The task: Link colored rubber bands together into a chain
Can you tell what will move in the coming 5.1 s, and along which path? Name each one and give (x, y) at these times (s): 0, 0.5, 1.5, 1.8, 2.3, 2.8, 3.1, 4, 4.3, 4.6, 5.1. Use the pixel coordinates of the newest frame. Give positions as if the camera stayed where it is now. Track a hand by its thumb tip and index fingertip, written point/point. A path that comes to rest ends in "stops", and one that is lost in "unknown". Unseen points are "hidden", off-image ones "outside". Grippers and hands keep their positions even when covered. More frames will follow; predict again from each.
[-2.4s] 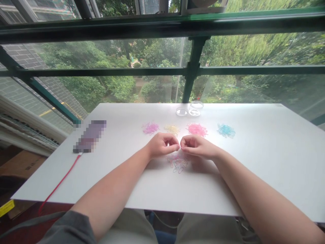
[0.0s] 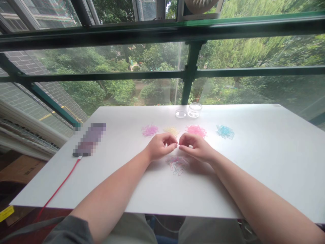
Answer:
pink rubber band: (178, 146) (178, 145) (175, 138) (177, 141) (178, 139) (178, 140) (177, 140) (181, 138) (179, 145) stops
left hand: (176, 146)/(176, 146) (177, 147)/(175, 147) (167, 132)/(164, 134) (170, 134)/(166, 135) (171, 136)/(168, 137) (170, 135)/(168, 136) (172, 137)/(170, 139) (174, 141)/(172, 142) (177, 146)/(175, 147) stops
right hand: (180, 148)/(182, 148) (182, 146)/(182, 146) (182, 146)/(183, 148) (182, 146)/(182, 148) (184, 143)/(184, 146) (184, 143)/(184, 146) (183, 144)/(184, 147) (189, 139)/(190, 141) (185, 145)/(186, 147) stops

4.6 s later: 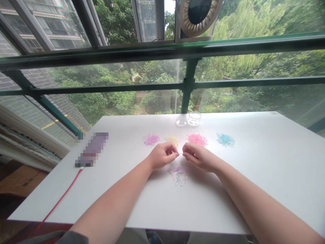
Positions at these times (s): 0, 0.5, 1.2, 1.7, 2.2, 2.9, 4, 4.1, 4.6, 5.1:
pink rubber band: (181, 155) (182, 155) (190, 144) (199, 140) (199, 139) (199, 140) hidden hidden hidden hidden
right hand: (186, 155)/(187, 157) (187, 155)/(186, 157) (193, 146)/(193, 147) (201, 139)/(201, 141) (201, 139)/(199, 140) (206, 130)/(199, 135) (214, 126)/(203, 126) (215, 125)/(205, 125) (193, 171)/(186, 166) (192, 167)/(190, 169)

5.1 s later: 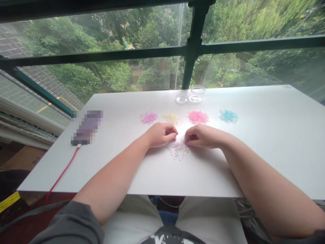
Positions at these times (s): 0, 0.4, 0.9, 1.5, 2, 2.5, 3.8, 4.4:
purple rubber band: (185, 143) (186, 139) (181, 135) (179, 134) (180, 132) (179, 132) (180, 131) (175, 129)
left hand: (175, 136)/(177, 137) (176, 138)/(177, 138) (178, 140)/(180, 137) (177, 136)/(177, 137) (176, 134)/(177, 135) (176, 134)/(177, 136) (175, 135)/(175, 138) (171, 129)/(170, 130)
right hand: (190, 144)/(187, 146) (191, 139)/(191, 141) (185, 136)/(187, 139) (185, 138)/(183, 137) (184, 135)/(184, 134) (183, 134)/(181, 134) (186, 130)/(187, 131) (183, 137)/(182, 138)

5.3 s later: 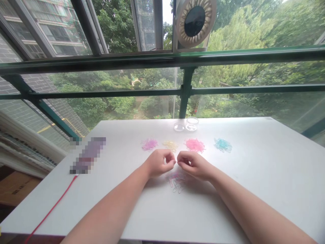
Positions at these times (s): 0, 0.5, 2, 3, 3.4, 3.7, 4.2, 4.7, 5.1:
purple rubber band: (176, 161) (176, 163) (171, 154) (148, 141) hidden hidden hidden hidden hidden
left hand: (173, 162)/(172, 164) (174, 163)/(174, 164) (169, 154)/(169, 155) (146, 142)/(146, 138) (157, 146)/(157, 140) (153, 143)/(156, 139) (156, 145)/(156, 145) (152, 142)/(156, 142) (158, 146)/(156, 136)
right hand: (182, 165)/(182, 168) (183, 169)/(183, 171) (181, 157)/(183, 160) (183, 161)/(183, 164) (182, 160)/(182, 164) (184, 158)/(184, 161) (189, 143)/(184, 135) (194, 142)/(188, 133) (185, 147)/(183, 143)

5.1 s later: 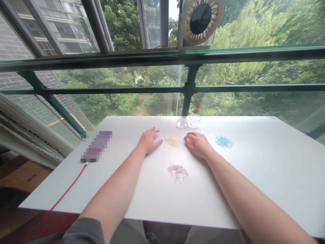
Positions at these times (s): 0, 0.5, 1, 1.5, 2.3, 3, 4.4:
left hand: (161, 141)/(159, 132) (158, 138)/(159, 132) (157, 138)/(157, 132) (154, 144)/(157, 139) (154, 145)/(156, 142) (154, 145)/(157, 143) (178, 173)/(179, 167)
right hand: (186, 143)/(184, 139) (189, 139)/(187, 138) (215, 135)/(210, 136) (245, 148)/(231, 143) (198, 159)/(197, 150) (203, 158)/(204, 153) (189, 173)/(185, 169)

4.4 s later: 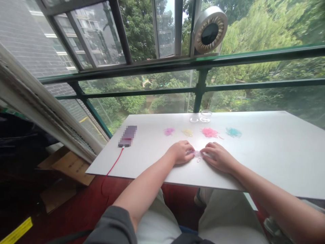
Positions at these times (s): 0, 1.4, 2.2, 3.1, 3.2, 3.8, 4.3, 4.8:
small pale rubber band: hidden hidden (193, 143) (193, 143) (192, 141) (193, 136) (193, 139) (193, 140)
left hand: (194, 155)/(194, 152) (188, 152)/(193, 148) (191, 144)/(191, 144) (190, 143)/(190, 144) (190, 140)/(189, 142) (190, 136)/(189, 138) (190, 140)/(190, 142) (190, 140)/(190, 142)
right hand: (203, 156)/(200, 153) (207, 149)/(204, 149) (195, 143)/(193, 144) (196, 143)/(196, 145) (194, 142)/(194, 144) (194, 135)/(195, 138) (195, 138)/(197, 140) (196, 141)/(197, 142)

